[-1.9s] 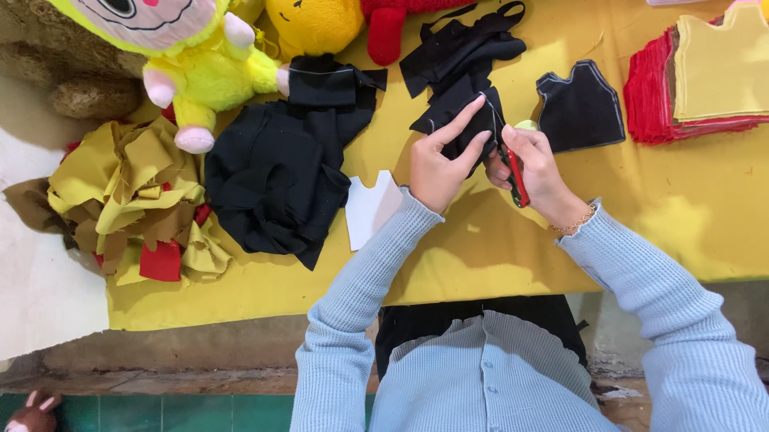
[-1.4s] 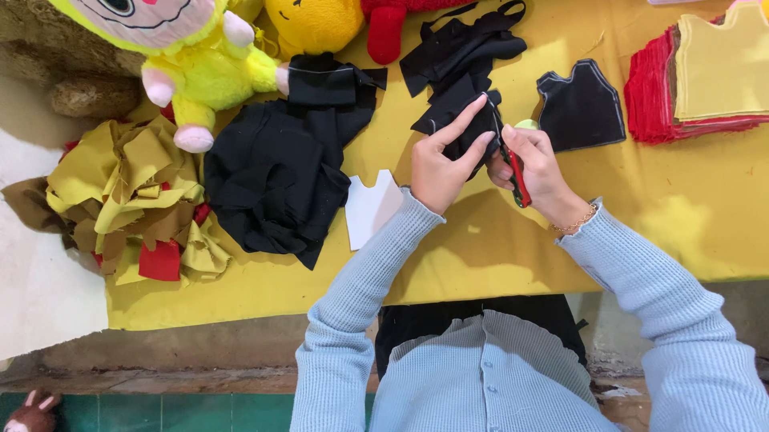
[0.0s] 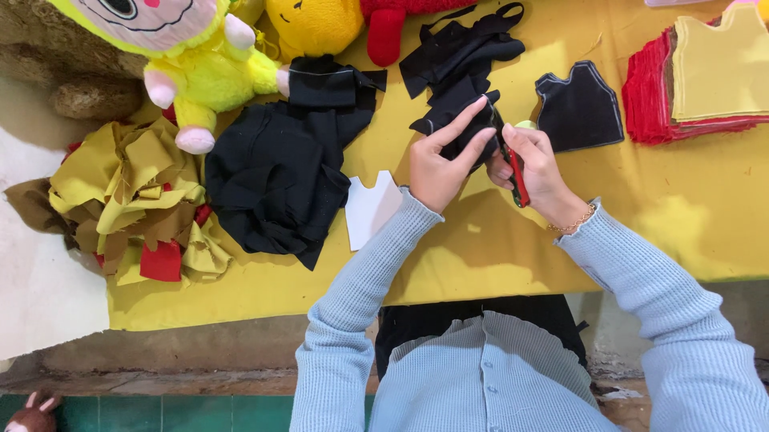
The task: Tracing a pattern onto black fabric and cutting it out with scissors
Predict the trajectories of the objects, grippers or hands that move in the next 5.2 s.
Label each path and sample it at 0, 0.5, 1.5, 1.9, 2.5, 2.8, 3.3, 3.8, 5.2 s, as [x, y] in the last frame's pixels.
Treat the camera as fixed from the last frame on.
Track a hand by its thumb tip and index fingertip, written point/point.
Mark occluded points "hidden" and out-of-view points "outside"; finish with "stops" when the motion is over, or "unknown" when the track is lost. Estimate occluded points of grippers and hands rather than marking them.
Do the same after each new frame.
black fabric piece with traced outline: [466, 128] [465, 130] [471, 132] [472, 132] [478, 132] [480, 132] [483, 134] [484, 134] [477, 133]
left hand: [487, 133]/[481, 99] [481, 135]/[482, 100] [487, 141]/[489, 100] [487, 146]/[488, 104] [493, 149]/[495, 101] [494, 147]/[497, 101] [497, 149]/[501, 107] [501, 146]/[502, 107] [499, 142]/[487, 99]

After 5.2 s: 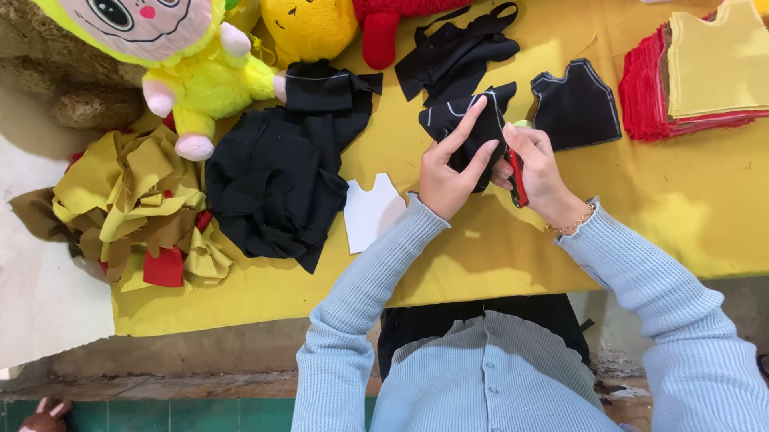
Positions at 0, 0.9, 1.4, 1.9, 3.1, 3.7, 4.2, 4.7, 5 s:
black fabric piece with traced outline: [470, 134] [478, 137] [482, 136] [483, 136] [456, 134] stops
left hand: [492, 143]/[479, 100] [500, 151]/[489, 107] [502, 152]/[492, 107] [502, 151]/[494, 108] [459, 134]/[466, 100] [465, 123]/[461, 92] [475, 131]/[471, 98] stops
right hand: [509, 129]/[496, 157] [513, 122]/[503, 154] [516, 121]/[507, 153] [517, 121]/[509, 153] [503, 131]/[481, 155] [493, 137]/[478, 166] [494, 133]/[480, 161] stops

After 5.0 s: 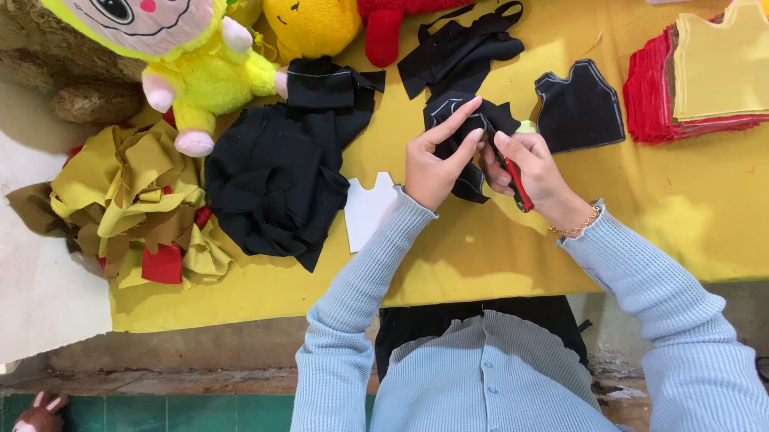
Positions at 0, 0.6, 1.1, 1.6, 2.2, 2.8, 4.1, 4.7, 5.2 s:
left hand: [477, 129]/[474, 95] [478, 130]/[473, 96] [483, 137]/[481, 100] [456, 124]/[450, 77] [478, 153]/[480, 91] [475, 151]/[478, 87] [478, 131]/[474, 102] [480, 140]/[481, 103] [477, 144]/[484, 107]

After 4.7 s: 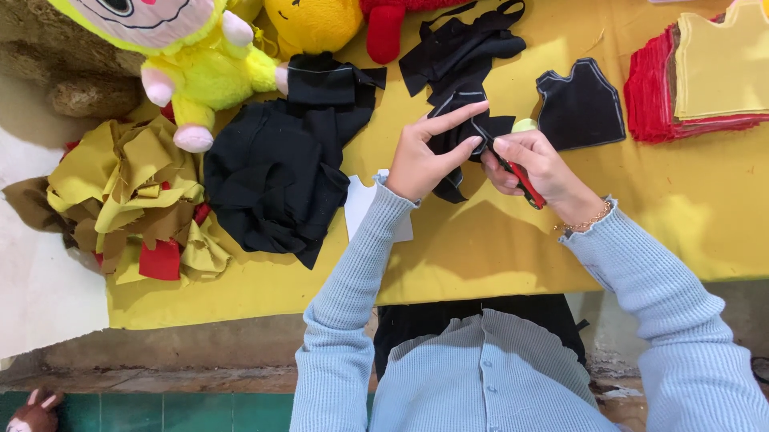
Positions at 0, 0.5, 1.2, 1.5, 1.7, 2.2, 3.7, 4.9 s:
left hand: [482, 138]/[484, 100] [479, 142]/[488, 105] [481, 146]/[491, 108] [485, 149]/[493, 111] [484, 148]/[492, 109] [468, 129]/[481, 104] [488, 139]/[487, 102] [482, 132]/[481, 99]
right hand: [495, 143]/[492, 169] [493, 145]/[492, 173] [494, 144]/[491, 172] [494, 146]/[490, 173] [494, 144]/[492, 173] [498, 138]/[486, 168] [505, 136]/[492, 164] [507, 133]/[490, 160]

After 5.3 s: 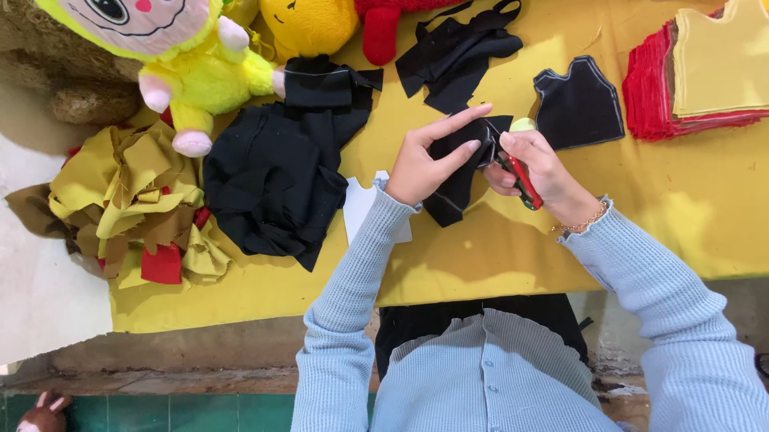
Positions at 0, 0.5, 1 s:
left hand: [481, 142]/[487, 109] [472, 134]/[470, 92] [460, 133]/[467, 94]

